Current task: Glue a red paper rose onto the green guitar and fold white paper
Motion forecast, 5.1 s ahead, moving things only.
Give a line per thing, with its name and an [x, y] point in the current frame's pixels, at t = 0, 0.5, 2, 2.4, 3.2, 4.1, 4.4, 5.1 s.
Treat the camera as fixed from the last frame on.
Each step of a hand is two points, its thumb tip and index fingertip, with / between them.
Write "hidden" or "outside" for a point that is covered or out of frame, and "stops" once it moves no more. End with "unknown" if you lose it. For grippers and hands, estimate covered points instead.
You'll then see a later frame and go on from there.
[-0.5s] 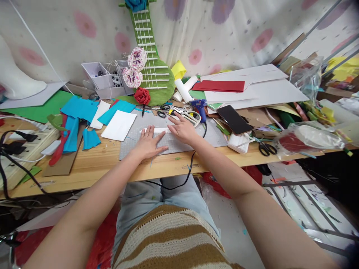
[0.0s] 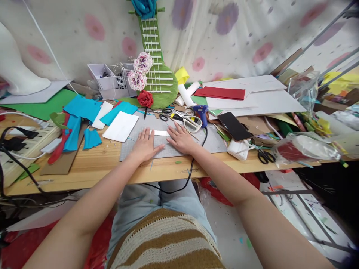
narrow folded white paper strip: [158, 133] [158, 132] [155, 139] [154, 137] [153, 133] [155, 130] [153, 131] [158, 115]
left hand: [164, 145]/[153, 130] [159, 140]/[149, 125] [152, 140]/[155, 136] [152, 138]/[152, 137] [148, 137]/[145, 139] [143, 129]/[140, 133] [143, 130]/[139, 133] [117, 124]/[116, 123]
right hand: [167, 140]/[167, 130] [171, 134]/[170, 126] [161, 136]/[161, 135] [158, 133]/[158, 131] [162, 130]/[166, 131] [165, 130]/[166, 131] [160, 128]/[160, 128] [164, 116]/[165, 114]

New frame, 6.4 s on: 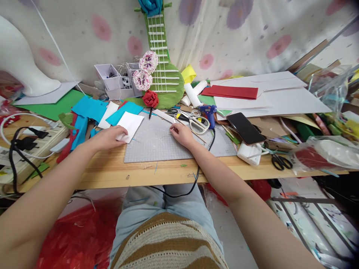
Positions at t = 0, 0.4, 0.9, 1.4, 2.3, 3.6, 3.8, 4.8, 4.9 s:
single white paper sheet: [128, 126] [126, 127] [136, 122] [138, 124] hidden [168, 139] stops
stack of white paper sheets: [128, 126] [128, 126] [137, 125] [141, 126] [131, 129] stops
left hand: [124, 142]/[127, 137] [114, 134]/[108, 132] [142, 129]/[138, 132] [148, 132]/[143, 135] unknown
right hand: [171, 131]/[170, 130] [165, 130]/[163, 130] [135, 136]/[141, 132] [143, 139]/[147, 136] [140, 134]/[144, 133] [181, 137]/[176, 136] [187, 142]/[178, 143] [179, 135]/[178, 127] [178, 135]/[178, 127]

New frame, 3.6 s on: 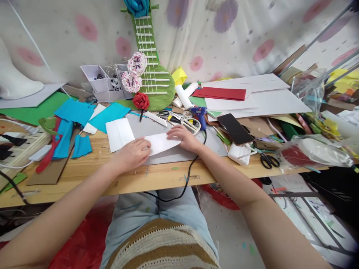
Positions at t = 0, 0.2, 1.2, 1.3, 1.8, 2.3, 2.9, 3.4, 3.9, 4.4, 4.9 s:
left hand: [147, 153]/[147, 156] [146, 155]/[146, 158] [149, 140]/[148, 140] [149, 139]/[149, 135] [163, 153]/[166, 143] [164, 155]/[166, 144] [164, 155]/[166, 143] [165, 156]/[167, 145] [162, 158]/[163, 144] [144, 159]/[145, 146] [137, 156]/[141, 147]
right hand: [173, 140]/[167, 140] [178, 145]/[169, 147] [170, 139]/[169, 130] [170, 138]/[169, 130] [170, 138]/[169, 130] [170, 137]/[169, 131] [171, 138]/[171, 134] [171, 138]/[173, 132] [171, 141]/[166, 132] [175, 141]/[170, 131] [176, 141]/[169, 132]

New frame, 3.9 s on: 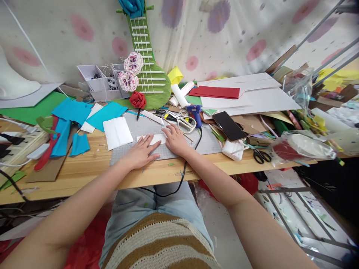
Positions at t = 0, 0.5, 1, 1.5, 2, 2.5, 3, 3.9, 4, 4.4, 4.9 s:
single white paper sheet: [155, 139] [153, 140] [154, 139] [155, 140] [158, 140] [158, 140] [168, 137] [156, 135] [154, 134] stops
left hand: [159, 155]/[160, 142] [141, 156]/[142, 144] [135, 154]/[139, 145] [151, 140]/[151, 132] [154, 142]/[156, 135] [146, 153]/[148, 140] [162, 150]/[160, 144] [154, 137]/[153, 140] [154, 137]/[153, 141] stops
right hand: [167, 139]/[162, 130] [171, 138]/[166, 129] [172, 138]/[166, 130] [175, 138]/[165, 132] [169, 137]/[166, 132] [173, 132]/[172, 132] [176, 128]/[178, 128] [164, 129]/[164, 123] [157, 136]/[157, 131] [156, 142]/[155, 140] [156, 143]/[155, 140]

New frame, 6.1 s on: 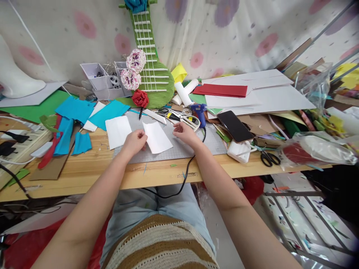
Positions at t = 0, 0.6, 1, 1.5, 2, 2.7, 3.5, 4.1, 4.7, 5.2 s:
single white paper sheet: [157, 137] [155, 134] [155, 134] [154, 133] [153, 133] [154, 134] [154, 136] [154, 136] [163, 128] [164, 134]
left hand: [146, 137]/[145, 137] [151, 147]/[155, 143] [158, 148]/[155, 144] [157, 146]/[155, 146] [154, 142]/[151, 142] [154, 142]/[151, 141] [153, 136]/[152, 140] [153, 132]/[145, 121] [155, 131]/[161, 124] [163, 139]/[167, 126]
right hand: [173, 134]/[174, 128] [160, 145]/[157, 125] [157, 144]/[155, 128] [157, 144]/[156, 129] [160, 147]/[158, 129] [158, 147]/[156, 128] [161, 142]/[158, 128] [165, 136]/[163, 135] [175, 132]/[173, 120] [169, 138]/[165, 122]

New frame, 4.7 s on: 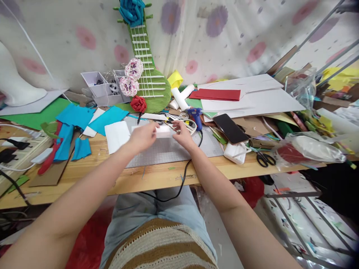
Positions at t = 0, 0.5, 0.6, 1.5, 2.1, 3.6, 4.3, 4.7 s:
single white paper sheet: [160, 132] [162, 138] [162, 136] [151, 138] [151, 139] [151, 139] [150, 134] [153, 137]
left hand: [153, 135]/[158, 128] [161, 143]/[165, 130] [162, 142]/[165, 127] [149, 140]/[146, 127] [136, 136]/[136, 130] [151, 134]/[151, 132] [150, 131]/[147, 128] [148, 149]/[149, 140]
right hand: [173, 136]/[170, 124] [167, 142]/[162, 126] [166, 140]/[164, 125] [161, 140]/[156, 130] [168, 136]/[162, 130] [163, 141]/[153, 136] [159, 145]/[153, 147] [156, 151]/[155, 151]

